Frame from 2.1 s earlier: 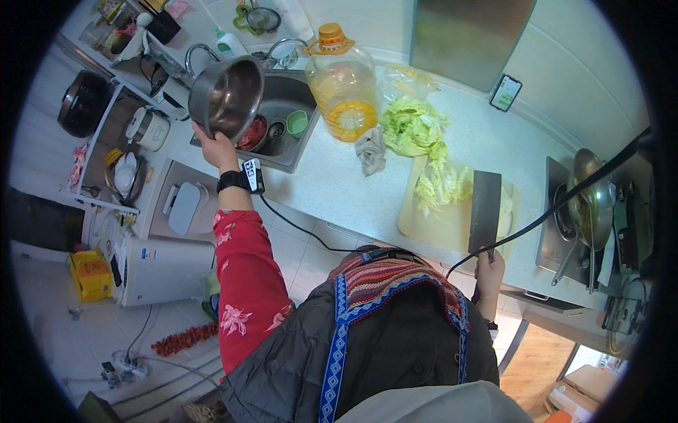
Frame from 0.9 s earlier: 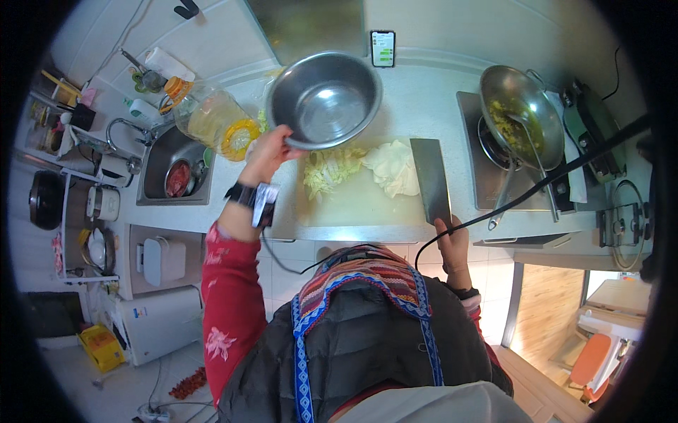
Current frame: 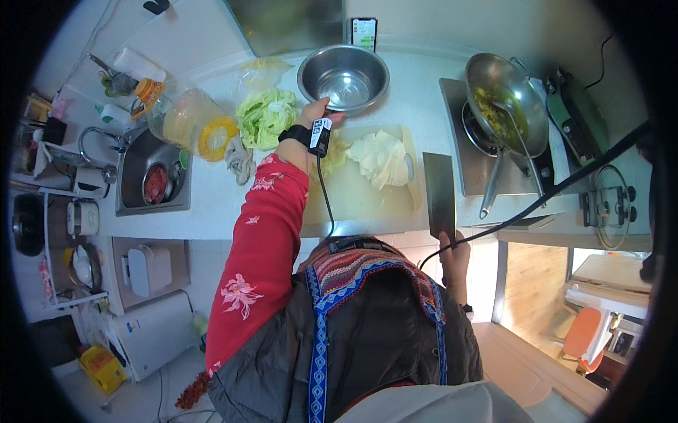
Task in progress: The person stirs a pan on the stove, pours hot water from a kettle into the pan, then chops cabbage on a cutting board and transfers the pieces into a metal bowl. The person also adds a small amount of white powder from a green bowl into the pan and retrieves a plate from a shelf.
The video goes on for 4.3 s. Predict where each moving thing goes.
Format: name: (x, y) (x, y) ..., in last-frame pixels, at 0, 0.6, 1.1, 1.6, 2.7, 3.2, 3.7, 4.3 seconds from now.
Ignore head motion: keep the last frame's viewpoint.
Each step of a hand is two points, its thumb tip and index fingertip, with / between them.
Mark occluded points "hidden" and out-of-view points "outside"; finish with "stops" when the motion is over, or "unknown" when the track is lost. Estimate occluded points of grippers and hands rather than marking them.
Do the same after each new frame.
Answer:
cleaver with wooden handle: (440, 196) (370, 171) (380, 172) (396, 179) (405, 190) (387, 182) (396, 188) (350, 168)
chopped cabbage pieces: (334, 157) (334, 157) (338, 156) (330, 153) (351, 89) stops
left hand: (328, 98)/(333, 104) (302, 182)/(286, 160) (346, 174)/(321, 139) (343, 169)/(340, 153) (333, 97)/(330, 87) (324, 147)/(316, 128) (331, 162)/(336, 147) (326, 196)/(314, 166)
right hand: (442, 234)/(441, 234) (392, 204)/(397, 206) (393, 206)/(397, 209) (407, 214)/(409, 217) (413, 227)/(414, 231) (401, 218)/(405, 222) (406, 225)/(411, 229) (366, 201)/(373, 205)

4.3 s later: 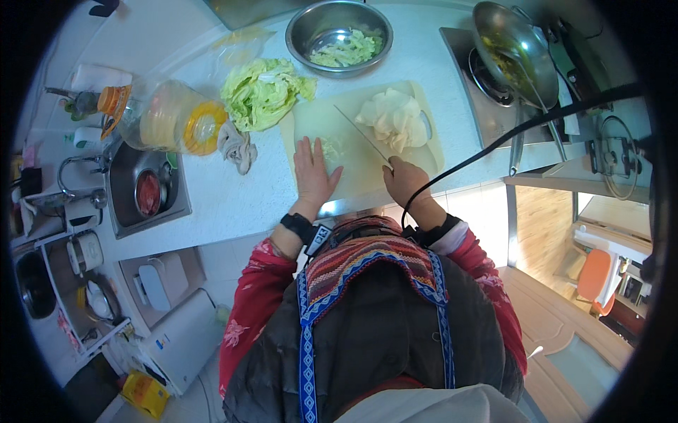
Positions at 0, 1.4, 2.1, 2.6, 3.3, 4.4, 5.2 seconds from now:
cleaver with wooden handle: (362, 134) (404, 99) (441, 124) (437, 123) (364, 125) (352, 128) (354, 129)
bunch of cabbage leaves: (258, 92) (258, 92) (266, 83) (246, 66) (339, 149) stops
left hand: (339, 168)/(321, 138) (338, 15)/(333, 9) (255, 85)/(243, 61) (231, 68)/(223, 56) (333, 164)/(317, 142) (351, 164)/(349, 154) (344, 181)/(344, 154)
right hand: (386, 168)/(393, 171) (420, 136)/(419, 147) (448, 158)/(445, 165) (443, 158)/(441, 166) (401, 155)/(403, 152) (388, 154)/(389, 154) (389, 163)/(391, 162)

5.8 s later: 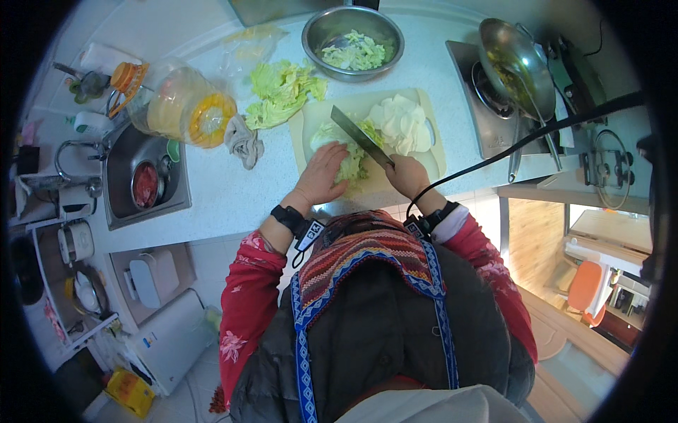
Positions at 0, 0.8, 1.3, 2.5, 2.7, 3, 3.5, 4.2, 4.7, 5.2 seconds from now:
cleaver with wooden handle: (360, 136) (344, 146) (362, 149) (358, 144) (359, 142) (358, 160) (357, 155) (353, 165) (349, 163) (348, 160)
bunch of cabbage leaves: (345, 146) (350, 145) (353, 144) (357, 144) stops
left hand: (347, 181)/(347, 152) (354, 179)/(349, 156) (353, 171)/(350, 157) (349, 179)/(351, 163) (347, 174)/(349, 159) (351, 174)/(350, 163) (347, 177)/(348, 163) (345, 182)/(345, 171) (340, 179)/(340, 171) (335, 183)/(336, 175)
right hand: (387, 165)/(391, 166) (384, 170)/(388, 172) (403, 174)/(407, 176) (388, 168)/(393, 170) (393, 172)/(399, 173) (392, 181)/(397, 182) (393, 183)/(398, 185) (387, 190)/(393, 192) (384, 191)/(390, 193) (379, 188)/(385, 191)

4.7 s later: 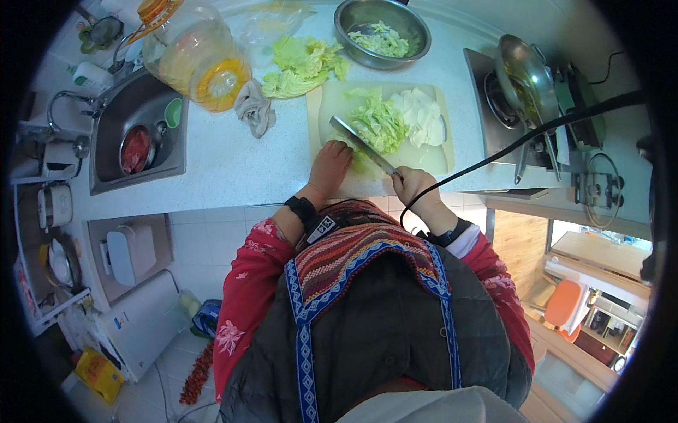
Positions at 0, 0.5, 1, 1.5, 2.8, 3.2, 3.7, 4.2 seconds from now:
cleaver with wooden handle: (362, 146) (361, 143) (357, 140) (423, 136) (443, 147) (445, 151) (406, 138) (345, 122)
bunch of cabbage leaves: (376, 127) (376, 126) (376, 125) (382, 125) (389, 36) stops
left hand: (350, 162)/(351, 153) (345, 165)/(346, 157) (349, 167)/(348, 153) (372, 157)/(390, 118) (376, 50)/(375, 25) (384, 32)/(371, 14) (303, 86)/(286, 63) (321, 123)/(302, 102)
right hand: (395, 178)/(399, 181) (390, 175)/(395, 179) (383, 171)/(388, 175) (428, 173)/(429, 178) (445, 185)/(444, 192) (447, 190)/(447, 195) (424, 178)/(426, 177) (389, 155)/(381, 136)

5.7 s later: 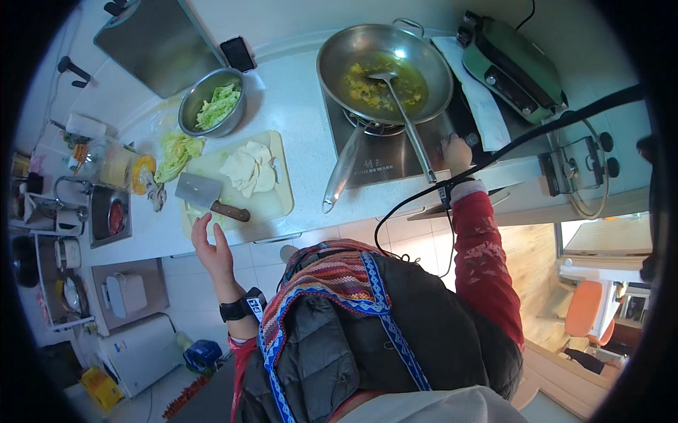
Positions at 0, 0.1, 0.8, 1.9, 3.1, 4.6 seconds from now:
metal spatula: (406, 119) (406, 119) (406, 119) (403, 116) (453, 101) (125, 204)
left hand: (214, 226)/(208, 216) (215, 227)/(210, 216) (217, 233)/(211, 223) (188, 226)/(186, 218) (178, 234)/(174, 227) (162, 243)/(169, 235)
right hand: (442, 139)/(451, 139) (442, 139)/(451, 139) (438, 134)/(449, 131) (429, 131)/(415, 138) (457, 157)/(461, 155) (162, 230)/(168, 234)

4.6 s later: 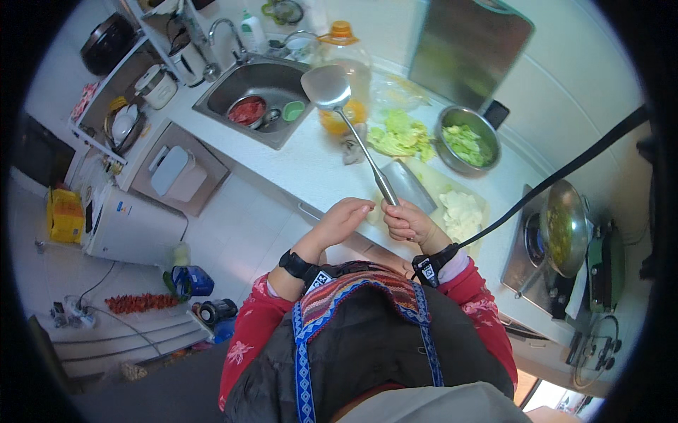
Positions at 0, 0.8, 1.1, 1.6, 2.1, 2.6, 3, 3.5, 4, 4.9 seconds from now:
metal spatula: (355, 135) (305, 109) (308, 110) (289, 109) (273, 102) (262, 103) (265, 102) (267, 97) (266, 98) (274, 95)
small white patterned dish: hidden (124, 126) (124, 126) (124, 126) (124, 126) (126, 117) (127, 118) (134, 119) (173, 98) (174, 101)
left hand: (366, 210)/(372, 207) (184, 165)/(187, 168) (150, 157)/(139, 153) (124, 129)/(118, 130) (111, 125)/(106, 123) (126, 115)/(120, 116) (128, 118)/(124, 123) (127, 101)/(126, 109) (171, 95)/(169, 96) (175, 112)/(173, 106)
right hand: (389, 204)/(389, 212) (321, 154)/(322, 160) (315, 151)/(317, 157) (272, 148)/(269, 153) (251, 141)/(247, 147) (240, 141)/(234, 146) (241, 141)/(235, 144) (244, 134)/(239, 139) (240, 138)/(235, 143) (249, 135)/(244, 138)

